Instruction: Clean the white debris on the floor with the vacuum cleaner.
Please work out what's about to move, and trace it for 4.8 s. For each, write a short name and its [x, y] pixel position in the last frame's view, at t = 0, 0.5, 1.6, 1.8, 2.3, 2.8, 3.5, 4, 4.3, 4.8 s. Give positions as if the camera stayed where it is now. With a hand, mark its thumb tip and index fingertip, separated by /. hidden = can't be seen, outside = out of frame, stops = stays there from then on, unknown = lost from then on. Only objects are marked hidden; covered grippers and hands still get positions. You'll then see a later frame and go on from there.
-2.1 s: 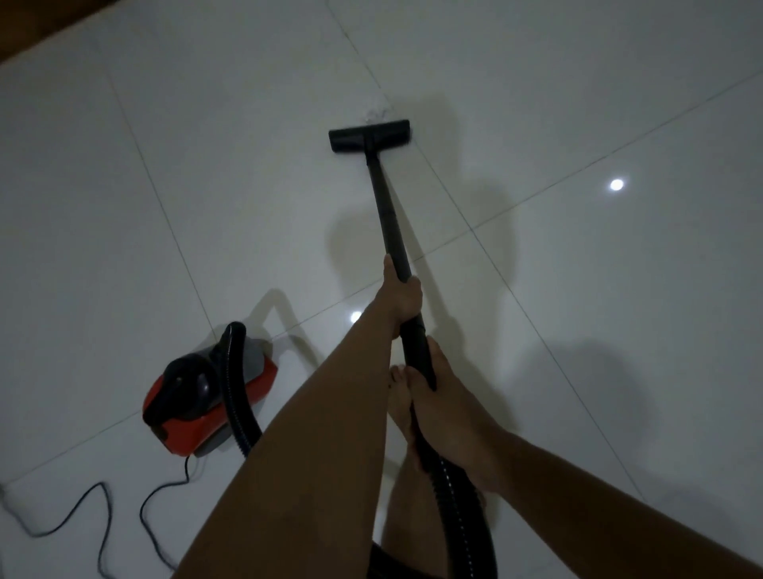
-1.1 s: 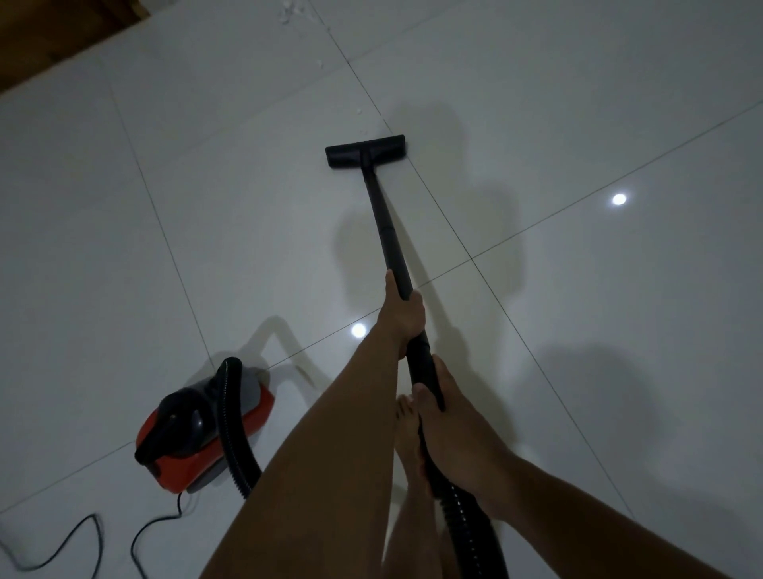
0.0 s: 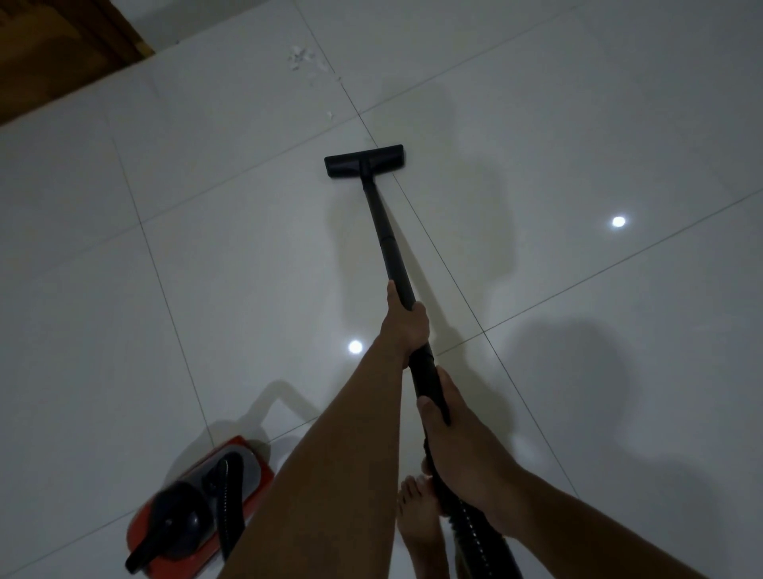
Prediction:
black vacuum wand with floor nozzle and hose: [397, 271] [405, 233] [416, 211] [404, 188] [369, 127] [355, 89] [348, 55] [345, 29] [342, 9] outside
left hand: [418, 305]/[389, 280] [424, 266]/[393, 247] [442, 250]/[408, 231] [428, 227]/[396, 209] [397, 167]/[366, 157] [385, 134]/[355, 127] [379, 98]/[349, 95] [376, 75]/[347, 74] [375, 59]/[349, 63] [356, 48]/[331, 50]
right hand: [421, 392]/[432, 354] [434, 339]/[444, 305] [464, 307]/[456, 288] [441, 274]/[437, 254] [398, 195]/[396, 179] [385, 144]/[390, 139] [378, 101]/[385, 95] [376, 63]/[380, 63] [374, 28]/[376, 39] [346, 20]/[353, 29]

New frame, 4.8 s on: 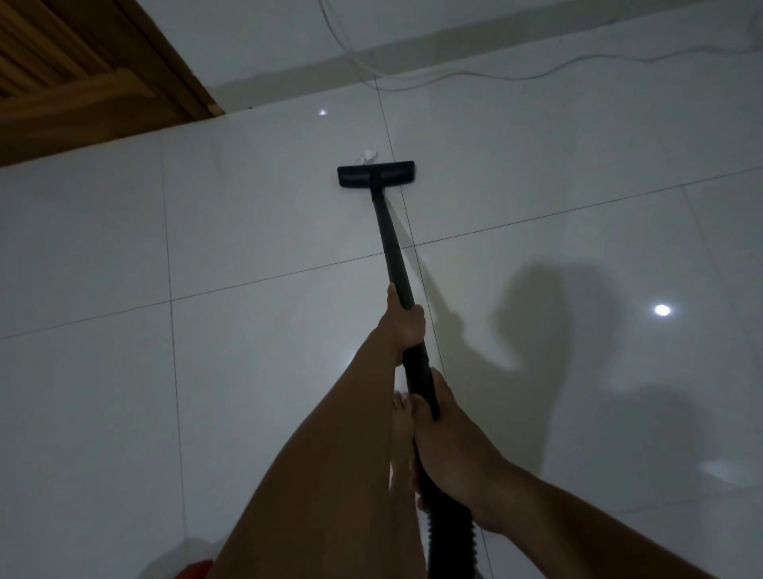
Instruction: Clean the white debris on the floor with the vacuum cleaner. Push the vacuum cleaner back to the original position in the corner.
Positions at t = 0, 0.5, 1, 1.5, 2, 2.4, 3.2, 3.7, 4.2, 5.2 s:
black vacuum wand with floor nozzle and hose: [399, 275] [384, 233] [377, 203] [373, 177] [351, 180] [332, 186] [360, 172] [385, 220] [406, 316] outside
left hand: [420, 309]/[394, 283] [406, 270]/[381, 246] [396, 240]/[374, 218] [392, 214]/[371, 195] [376, 221]/[355, 203] [361, 231]/[340, 214] [379, 209]/[359, 188] [404, 257]/[380, 233] [427, 345]/[404, 317] outside
right hand: [409, 391]/[417, 361] [388, 331]/[399, 307] [378, 289]/[394, 268] [371, 257]/[388, 241] [351, 263]/[362, 240] [328, 272]/[341, 246] [363, 251]/[372, 233] [396, 311]/[404, 290] [420, 444]/[425, 410] unknown

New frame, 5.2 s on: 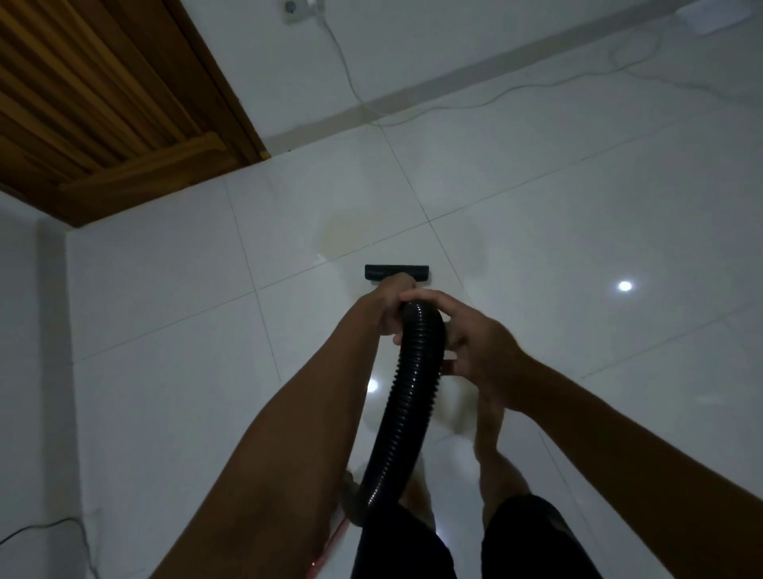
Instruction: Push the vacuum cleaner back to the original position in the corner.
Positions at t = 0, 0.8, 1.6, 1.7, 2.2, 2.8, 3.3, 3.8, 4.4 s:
black vacuum wand with floor nozzle and hose: [411, 313] [357, 434] [265, 563] [294, 491] [305, 462] [299, 467] [317, 475] [313, 478] [300, 481]
red and black vacuum cleaner body: [334, 537] [334, 537] [334, 537] [334, 537] [334, 537] [334, 537] [310, 561] stops
left hand: [422, 291]/[427, 299] [360, 523]/[328, 488] [321, 530]/[305, 531] [314, 527]/[292, 544] [288, 496]/[271, 475] [277, 530]/[272, 502] [283, 560]/[286, 519] [286, 543]/[283, 540] [284, 543]/[266, 541]
right hand: [427, 329]/[400, 307] [304, 419]/[317, 379] outside outside/[263, 522] [295, 510]/[318, 452] [286, 496]/[293, 480] [295, 491]/[301, 481] [292, 495]/[297, 485] [280, 501]/[287, 489]

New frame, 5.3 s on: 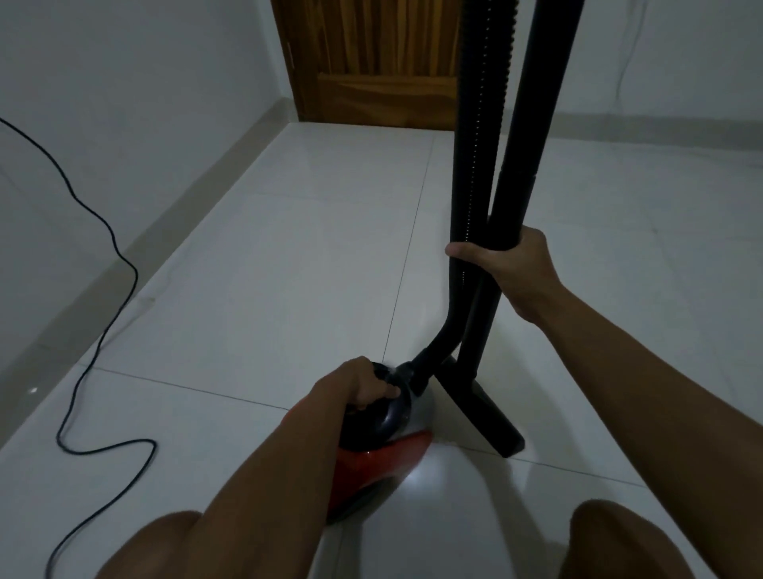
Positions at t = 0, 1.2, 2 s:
black vacuum wand with floor nozzle and hose: [511, 209] hidden outside
red and black vacuum cleaner body: [372, 439] hidden outside
left hand: [399, 393]/[380, 391] outside outside

